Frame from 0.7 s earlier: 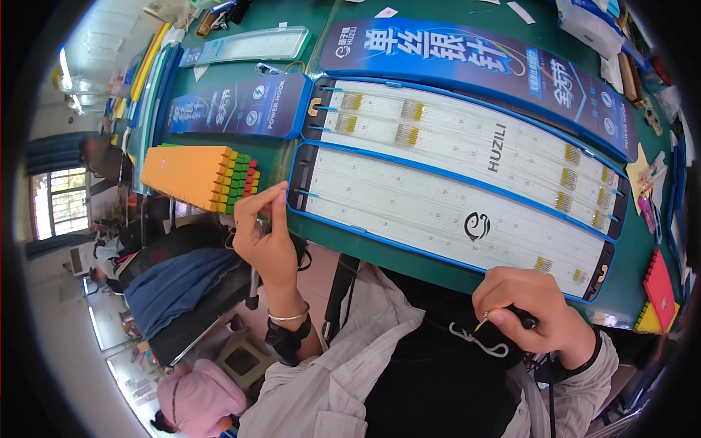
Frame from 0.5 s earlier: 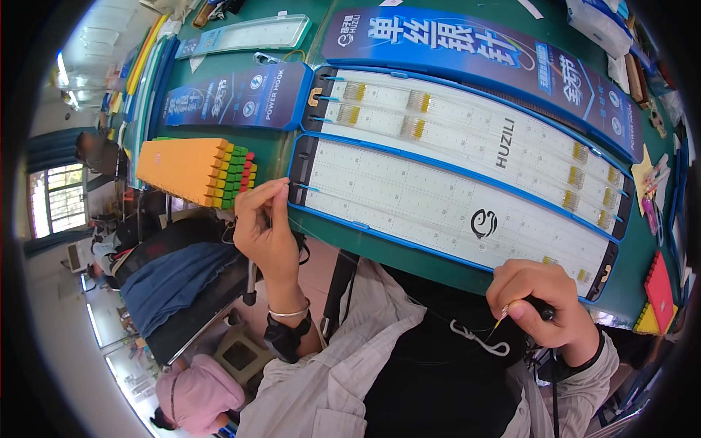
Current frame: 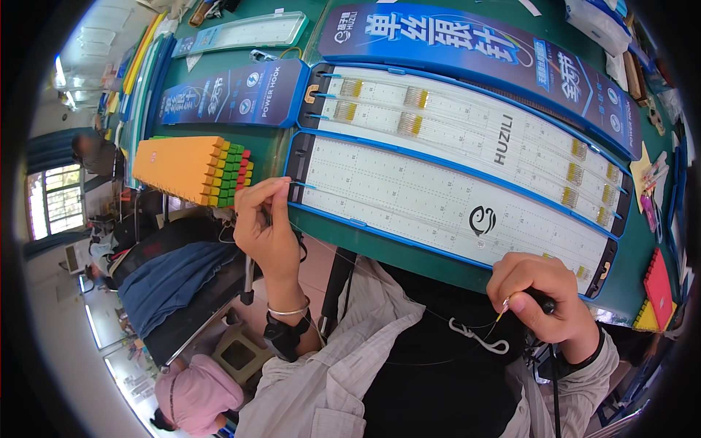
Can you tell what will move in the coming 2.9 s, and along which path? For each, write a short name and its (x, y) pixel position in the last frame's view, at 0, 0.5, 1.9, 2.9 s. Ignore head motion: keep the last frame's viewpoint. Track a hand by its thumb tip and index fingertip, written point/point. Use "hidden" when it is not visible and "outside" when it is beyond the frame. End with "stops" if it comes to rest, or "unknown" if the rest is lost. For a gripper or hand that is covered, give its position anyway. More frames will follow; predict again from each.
small black-handled pliers: (541, 301) (591, 288) (604, 273) (589, 275)
yellow-wrapped fishing hook with thin line: (501, 313) (563, 260) (552, 245) hidden
left hand: (281, 186)/(278, 182) (389, 208)/(388, 158) (534, 242)/(554, 200) (505, 301)/(519, 263)
right hand: (505, 300)/(505, 306) (558, 266)/(566, 261) (583, 296)/(626, 257) (584, 282)/(600, 281)

